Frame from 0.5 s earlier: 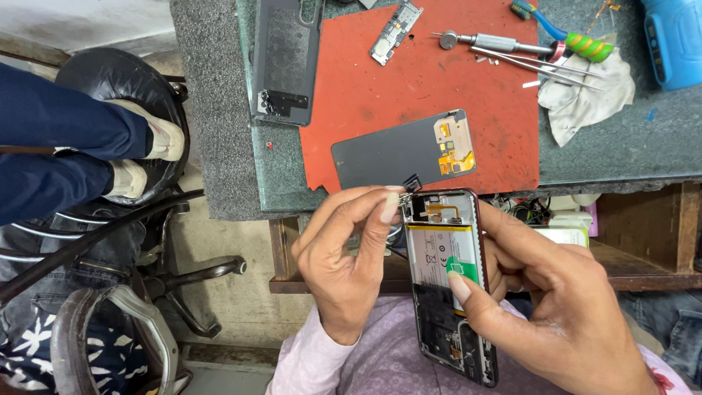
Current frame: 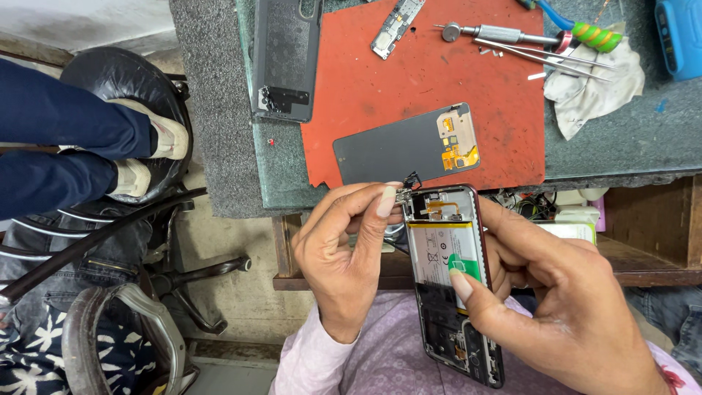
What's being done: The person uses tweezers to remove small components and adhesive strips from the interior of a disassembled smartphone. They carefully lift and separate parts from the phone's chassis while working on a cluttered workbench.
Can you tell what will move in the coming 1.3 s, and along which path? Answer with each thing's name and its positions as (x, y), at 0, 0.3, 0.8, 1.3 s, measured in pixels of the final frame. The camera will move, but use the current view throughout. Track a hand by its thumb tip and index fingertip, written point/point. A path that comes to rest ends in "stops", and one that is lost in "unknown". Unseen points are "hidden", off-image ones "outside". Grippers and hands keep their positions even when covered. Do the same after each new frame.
opened smartphone chassis with battery: (453, 283) (454, 282) (446, 261) (437, 241)
left hand: (386, 199)/(390, 186) (386, 198)/(389, 183) (386, 212)/(387, 179) (420, 233)/(409, 165)
right hand: (460, 289)/(462, 203) (462, 287)/(462, 200) (467, 270)/(462, 195) (463, 256)/(461, 213)

